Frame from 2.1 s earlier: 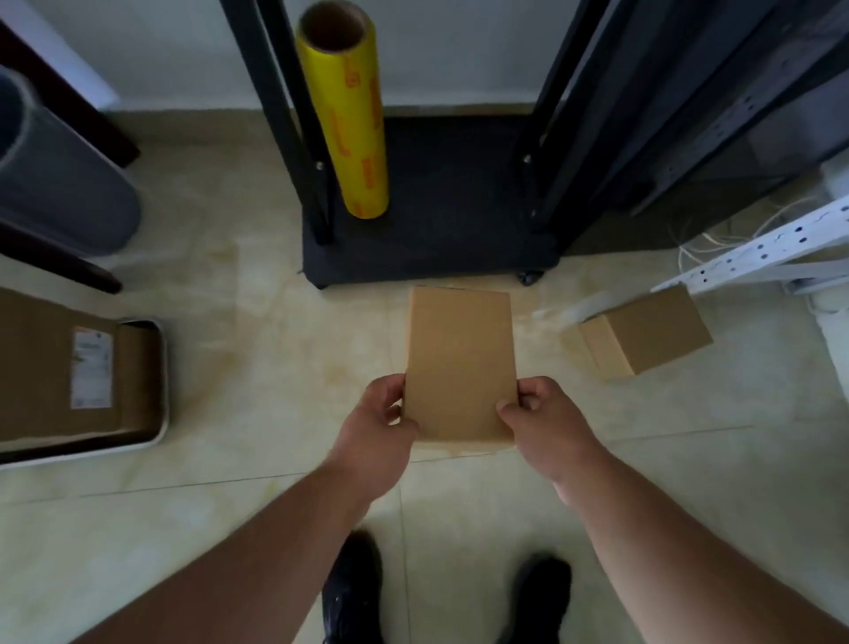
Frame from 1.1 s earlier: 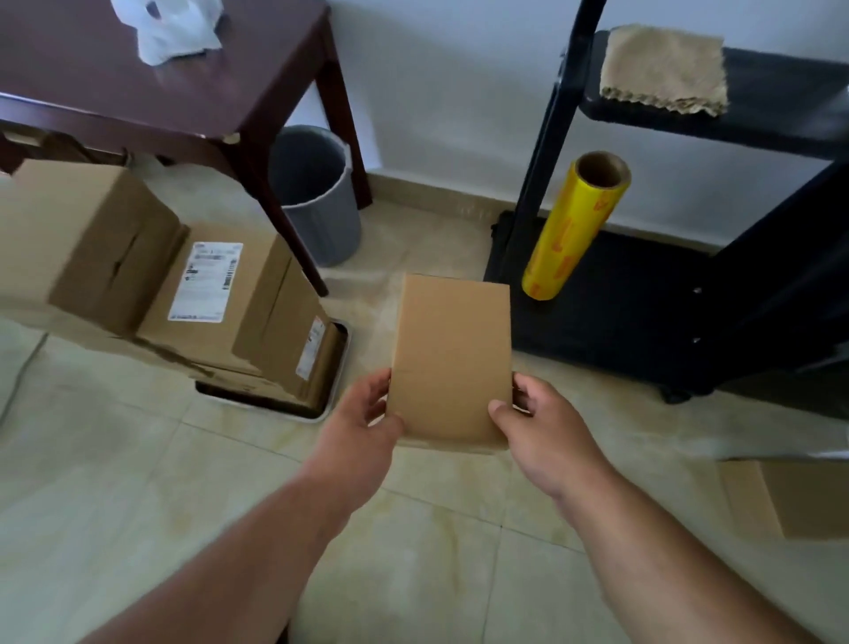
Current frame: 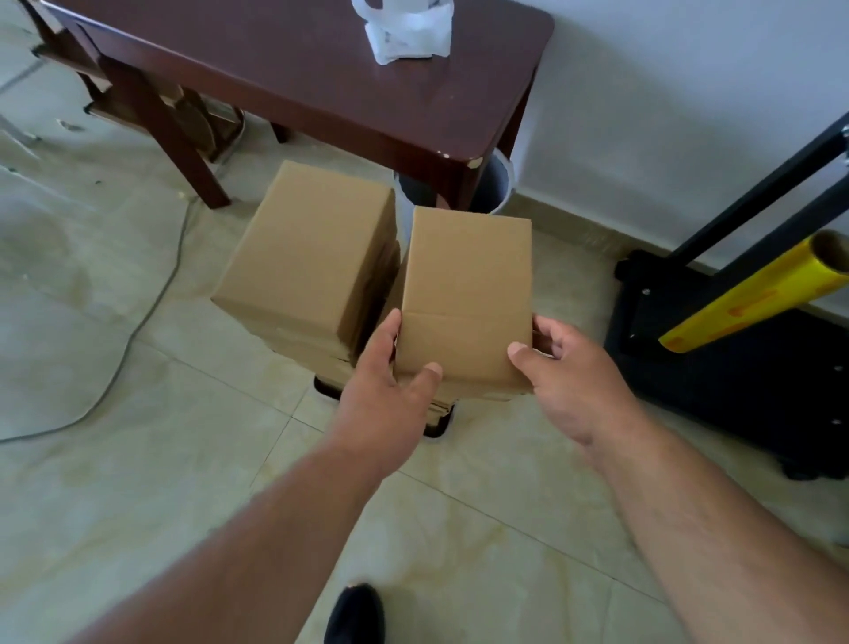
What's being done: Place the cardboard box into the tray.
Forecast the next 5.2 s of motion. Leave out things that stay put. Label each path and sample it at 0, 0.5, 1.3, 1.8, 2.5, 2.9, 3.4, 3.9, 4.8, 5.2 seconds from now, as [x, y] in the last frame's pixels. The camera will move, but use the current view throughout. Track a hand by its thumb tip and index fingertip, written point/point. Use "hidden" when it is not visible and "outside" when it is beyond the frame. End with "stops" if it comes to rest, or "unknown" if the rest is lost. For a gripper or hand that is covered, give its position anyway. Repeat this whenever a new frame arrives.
small brown cardboard box: [466, 303] [443, 288] [427, 271] stops
left hand: [435, 360]/[391, 306] [428, 346]/[414, 353] [450, 411]/[434, 424] [659, 469]/[582, 446] outside outside outside outside outside outside
right hand: [512, 342]/[520, 312] [474, 333]/[487, 305] [532, 356]/[534, 356] [720, 493]/[707, 484] outside outside outside outside outside outside

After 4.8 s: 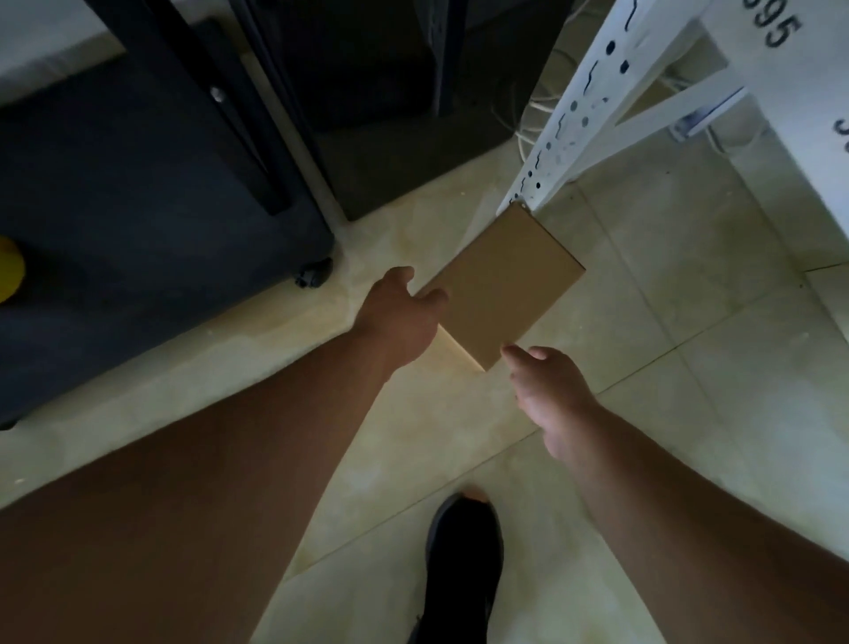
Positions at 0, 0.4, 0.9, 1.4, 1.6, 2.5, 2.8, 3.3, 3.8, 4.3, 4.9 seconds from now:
small brown cardboard box: [501, 284] [496, 289] [385, 304] [38, 372] outside hidden hidden hidden hidden hidden hidden
left hand: [444, 284]/[409, 264] [456, 313]/[438, 305] [257, 368]/[266, 318] outside unknown
right hand: [504, 339]/[515, 353] [488, 349]/[500, 353] [389, 373]/[408, 375] outside unknown

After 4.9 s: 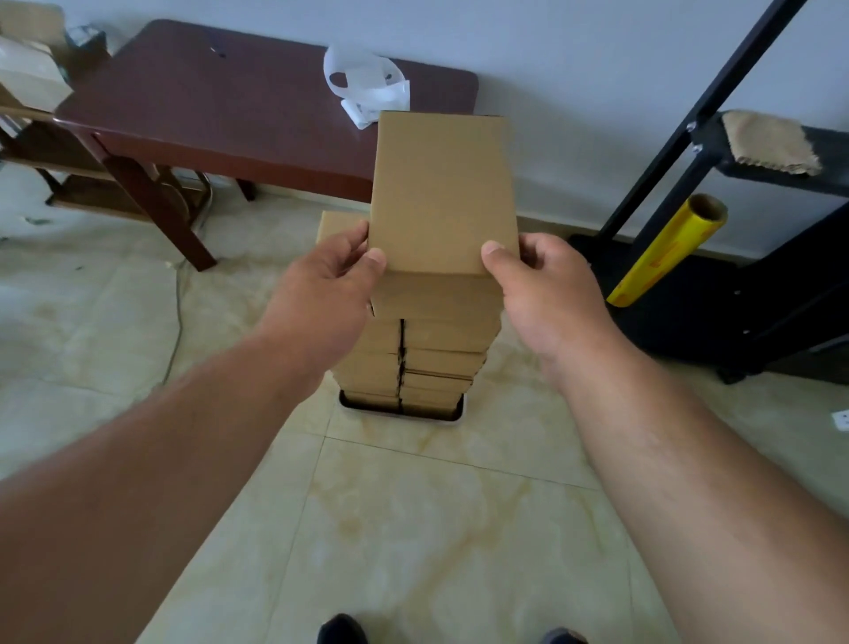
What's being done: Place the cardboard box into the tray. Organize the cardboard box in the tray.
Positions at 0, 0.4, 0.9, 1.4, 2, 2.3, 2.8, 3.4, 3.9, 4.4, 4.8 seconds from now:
small brown cardboard box: [442, 212] [396, 230] [399, 232] [399, 236] [399, 236] [399, 236] [399, 236] [399, 236] hidden hidden hidden
left hand: [374, 250]/[374, 218] [334, 256]/[330, 232] [346, 260]/[348, 234] [311, 270]/[308, 256] [293, 367]/[287, 349] [319, 400]/[304, 377] [361, 418]/[336, 391] [353, 437]/[332, 411] [348, 429]/[327, 401] [355, 424]/[334, 394] [358, 418]/[339, 388]
right hand: [493, 235]/[492, 235] [433, 249]/[431, 258] [436, 255]/[429, 255] [467, 276]/[463, 283] [470, 368]/[469, 365] [470, 404]/[495, 390] [486, 420]/[513, 403] [453, 445]/[484, 430] [435, 446]/[468, 430] [441, 442]/[475, 421] [438, 432]/[468, 411]

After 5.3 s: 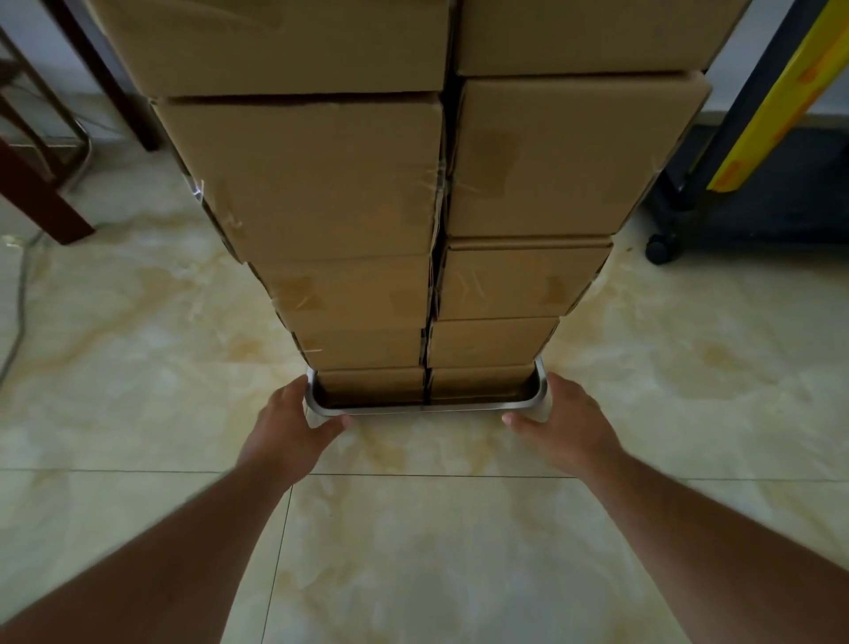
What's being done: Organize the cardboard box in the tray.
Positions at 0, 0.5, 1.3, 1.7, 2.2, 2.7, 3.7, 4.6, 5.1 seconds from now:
small brown cardboard box: [590, 35] [590, 35] [597, 18] [591, 17] [586, 17] [580, 18] [575, 15] [569, 13] outside
metal tray: [426, 401] [427, 404] [426, 396] [427, 390] [428, 385] [429, 378] [430, 368] [431, 358] [430, 359]
left hand: [347, 414]/[312, 374] [345, 413]/[328, 382] [346, 402]/[327, 366] [347, 395]/[323, 359] [349, 390]/[327, 355] [348, 382]/[328, 348] [352, 372]/[330, 338] [353, 363]/[335, 330] [356, 367]/[343, 331]
right hand: [502, 413]/[535, 383] [509, 404]/[534, 383] [508, 398]/[531, 381] [507, 389]/[533, 370] [508, 383]/[531, 368] [507, 378]/[529, 364] [506, 369]/[528, 359] [504, 361]/[525, 349] [502, 360]/[529, 342]

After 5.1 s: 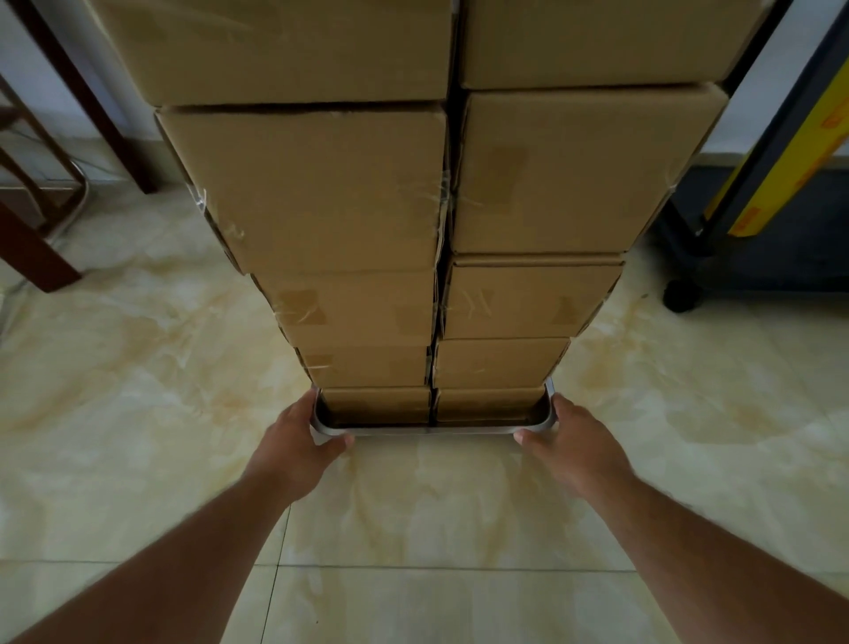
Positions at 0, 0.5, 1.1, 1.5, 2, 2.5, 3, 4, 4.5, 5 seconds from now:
small brown cardboard box: [604, 43] outside outside outside outside outside outside outside outside outside
metal tray: [434, 425] [462, 438] stops
left hand: [351, 434]/[338, 391] [339, 384]/[314, 336] [363, 386]/[338, 343] [354, 355]/[314, 291] [356, 331]/[316, 278] [364, 325]/[317, 268] [303, 217]/[284, 178] [284, 164]/[260, 124] outside outside
right hand: [515, 427]/[543, 404] [513, 389]/[537, 334] [513, 373]/[545, 322] [541, 350]/[572, 280] [548, 321]/[584, 242] [551, 314]/[589, 238] [618, 207]/[637, 135] [693, 117]/[663, 104] outside outside

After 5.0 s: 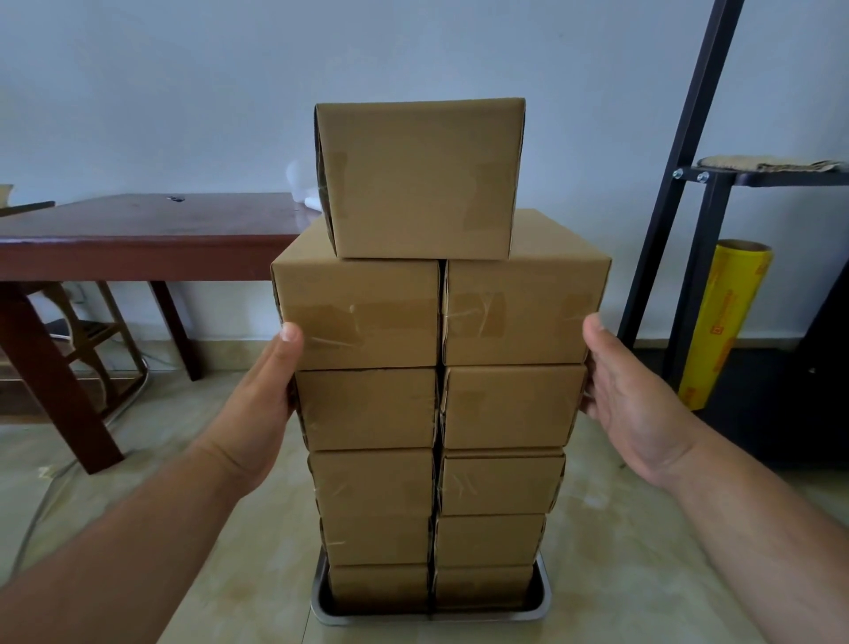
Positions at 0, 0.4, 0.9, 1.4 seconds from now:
small brown cardboard box: [524, 300] [494, 297] stops
left hand: [293, 324]/[336, 310] [286, 299]/[308, 284] [366, 285]/[326, 188] [366, 291]/[329, 190]
right hand: [585, 316]/[542, 314] [607, 297]/[561, 293] [504, 314]/[506, 216] [485, 312]/[498, 213]

